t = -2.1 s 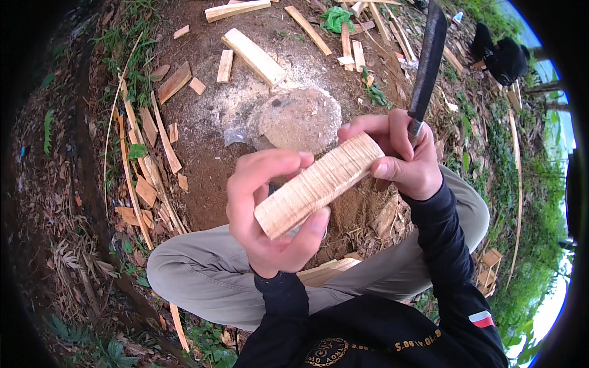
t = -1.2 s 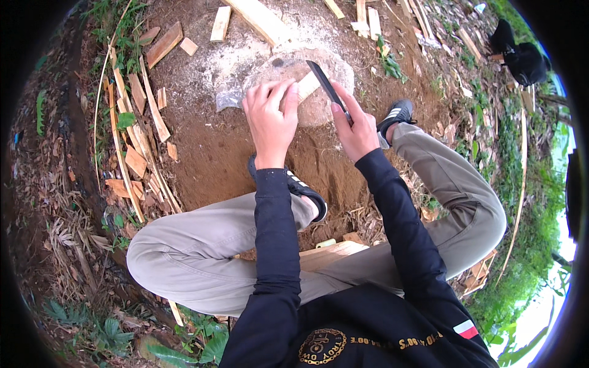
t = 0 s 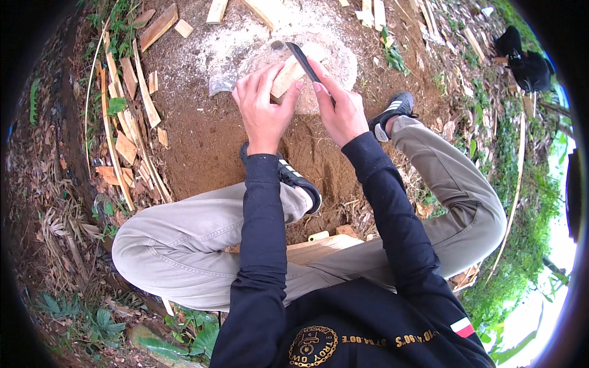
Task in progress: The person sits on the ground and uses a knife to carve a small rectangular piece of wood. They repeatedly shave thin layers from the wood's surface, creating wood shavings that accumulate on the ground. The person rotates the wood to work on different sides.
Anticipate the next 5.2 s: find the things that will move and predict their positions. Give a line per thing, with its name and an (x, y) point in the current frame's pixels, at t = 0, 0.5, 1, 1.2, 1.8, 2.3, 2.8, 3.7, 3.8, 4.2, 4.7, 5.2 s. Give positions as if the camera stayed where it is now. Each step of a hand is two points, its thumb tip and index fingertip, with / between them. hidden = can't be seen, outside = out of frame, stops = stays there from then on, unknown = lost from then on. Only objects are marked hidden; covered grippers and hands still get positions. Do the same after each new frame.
small rectangular wood block: (287, 77) (273, 60) (278, 60) (276, 61) (275, 61) (283, 67) (279, 66) (279, 89) (274, 94) (291, 68) (297, 69) (301, 70)
knife with dark blade: (312, 75) (296, 57) (290, 55) (288, 56) (297, 63) (341, 72) (340, 78) (341, 93) (340, 94) (314, 79) (302, 89) (300, 82)
left hand: (297, 81)/(281, 65) (282, 61)/(264, 42) (285, 62)/(266, 48) (288, 63)/(269, 48) (286, 64)/(268, 49) (281, 69)/(263, 58) (283, 80)/(261, 76) (289, 104)/(282, 61) (285, 102)/(273, 65) (291, 74)/(267, 54) (290, 80)/(267, 70) (296, 80)/(275, 68)
right hand: (319, 88)/(313, 60) (322, 100)/(306, 61) (314, 98)/(298, 57) (319, 102)/(302, 61) (325, 100)/(300, 62) (345, 84)/(342, 55) (334, 91)/(333, 78) (348, 89)/(343, 123) (345, 91)/(341, 123) (322, 100)/(327, 115) (310, 103)/(322, 121) (311, 100)/(322, 116)

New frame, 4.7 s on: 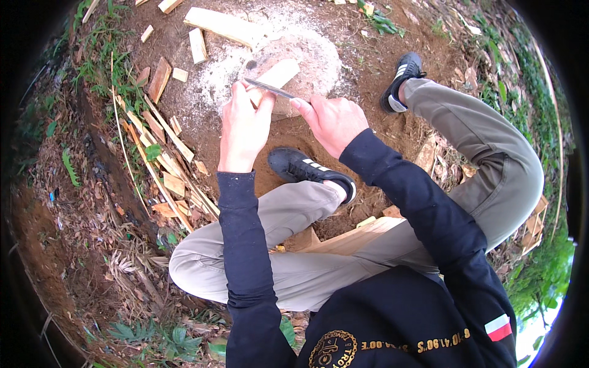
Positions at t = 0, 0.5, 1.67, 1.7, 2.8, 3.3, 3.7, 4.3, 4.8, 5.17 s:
knife with dark blade: (285, 95) (282, 90) (282, 84) (282, 84) (295, 66) (283, 87) (284, 78) (294, 89) (284, 87) (279, 81)
left hand: (271, 93)/(251, 90) (275, 90)/(256, 86) (275, 92)/(261, 84) (276, 92)/(263, 82) (281, 93)/(273, 82) (274, 95)/(266, 87) (281, 94)/(273, 83) (272, 92)/(263, 85) stops
right hand: (295, 105)/(319, 115) (297, 102)/(317, 111) (295, 96)/(317, 103) (295, 94)/(317, 103) (307, 77)/(323, 86) (300, 101)/(319, 107) (296, 90)/(318, 97) (306, 98)/(332, 110) (295, 95)/(321, 107) (287, 85)/(312, 99)

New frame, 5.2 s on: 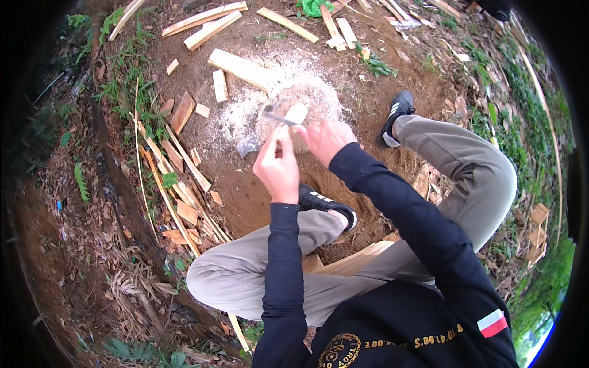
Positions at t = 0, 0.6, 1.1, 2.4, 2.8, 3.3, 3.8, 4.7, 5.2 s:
knife with dark blade: (291, 123) (300, 131) (296, 128) (294, 126) (287, 124) (305, 123) (299, 124) (300, 125) (309, 100)
right hand: (298, 127)/(318, 138) (310, 138)/(331, 146) (305, 135)/(324, 146) (302, 133)/(325, 143) (293, 134)/(310, 136) (316, 132)/(331, 136) (310, 132)/(328, 138) (310, 133)/(330, 137) (316, 106)/(334, 116)

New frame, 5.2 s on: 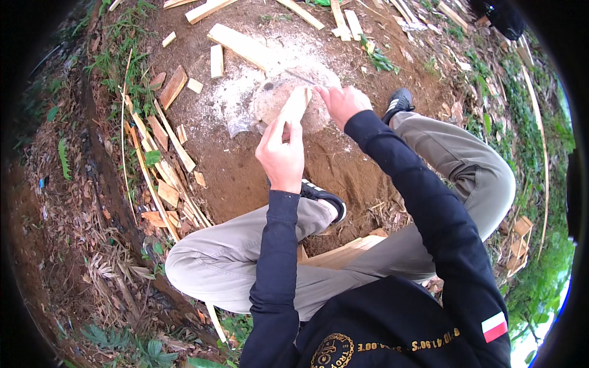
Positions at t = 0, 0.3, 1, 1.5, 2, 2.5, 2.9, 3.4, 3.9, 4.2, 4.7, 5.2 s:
small rectangular wood block: (294, 108) (291, 105) (290, 107) (286, 105) (289, 112) (290, 108) (298, 114) (282, 107) (283, 112) (281, 110) (276, 108) (285, 133)
knife with dark blade: (311, 83) (296, 113) (304, 95) (290, 107) (314, 92) (299, 111) (322, 88) (302, 110) (308, 85) (301, 102) (320, 78) (302, 80)
left hand: (294, 119)/(287, 110) (285, 117)/(277, 111) (283, 117)/(277, 111) (277, 117)/(273, 113) (284, 119)/(278, 113) (288, 122)/(283, 115) (295, 126)/(291, 118) (286, 122)/(280, 114) (285, 124)/(278, 115) (281, 123)/(275, 114) (267, 122)/(261, 113) (229, 130)/(231, 95)
right hand: (318, 90)/(334, 102) (307, 123)/(323, 128) (312, 106)/(328, 111) (297, 114)/(314, 124) (321, 102)/(331, 108) (310, 118)/(331, 130) (326, 97)/(341, 111) (308, 120)/(329, 130) (313, 89)/(329, 104) (312, 111)/(330, 123) (316, 81)/(332, 95) (304, 101)/(292, 120)

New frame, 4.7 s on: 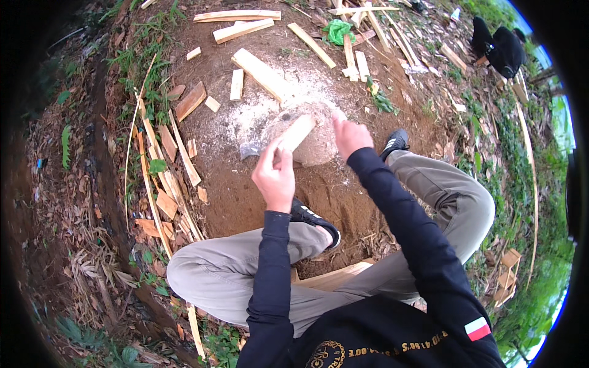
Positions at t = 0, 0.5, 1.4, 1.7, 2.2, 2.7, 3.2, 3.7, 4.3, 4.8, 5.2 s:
small rectangular wood block: (294, 137) (311, 158) (318, 166) (316, 175) (324, 162) (319, 132) (318, 122) (325, 120) (323, 130) (286, 141) (289, 143)
knife with dark blade: (332, 115) (329, 118) (347, 120) (341, 124) (335, 121) (343, 114) (354, 112) (374, 108) (368, 99) (317, 142) (307, 148)
left hand: (284, 149)/(279, 140) (269, 147)/(272, 120) (344, 223)/(274, 105) (313, 181)/(276, 118) (251, 140)/(276, 120) (362, 171)/(285, 112) (318, 152)/(290, 121) (302, 156)/(301, 142) (302, 142)/(288, 127) (291, 144)/(276, 146) (295, 147)/(280, 151)
right hand: (329, 118)/(341, 132) (329, 134)/(315, 148) (338, 165)/(366, 156) (340, 173)/(364, 163) (338, 130)/(323, 148) (337, 121)/(311, 121) (338, 128)/(345, 128) (336, 135)/(363, 133) (335, 139)/(329, 120) (322, 150)/(336, 159) (314, 153)/(329, 164)

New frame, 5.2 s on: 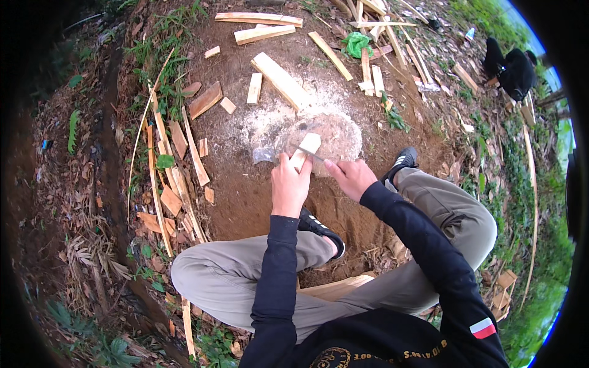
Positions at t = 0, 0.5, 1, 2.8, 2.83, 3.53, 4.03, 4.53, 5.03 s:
knife with dark blade: (320, 159) (324, 159) (313, 160) (325, 146) (325, 145) (315, 156) (331, 146) (320, 151) (312, 158)
left hand: (309, 157)/(293, 160) (312, 165)/(298, 171) (311, 163)/(302, 162) (312, 162)/(303, 151) (311, 161)/(302, 151) (309, 161)/(301, 154) (311, 164)/(305, 154) stops
right hand: (328, 165)/(341, 177) (330, 165)/(342, 176) (325, 165)/(336, 176) (335, 155)/(344, 162) (335, 155)/(345, 164) (329, 168)/(332, 167) (333, 159)/(344, 169) (325, 160)/(336, 176) (319, 167)/(335, 182)

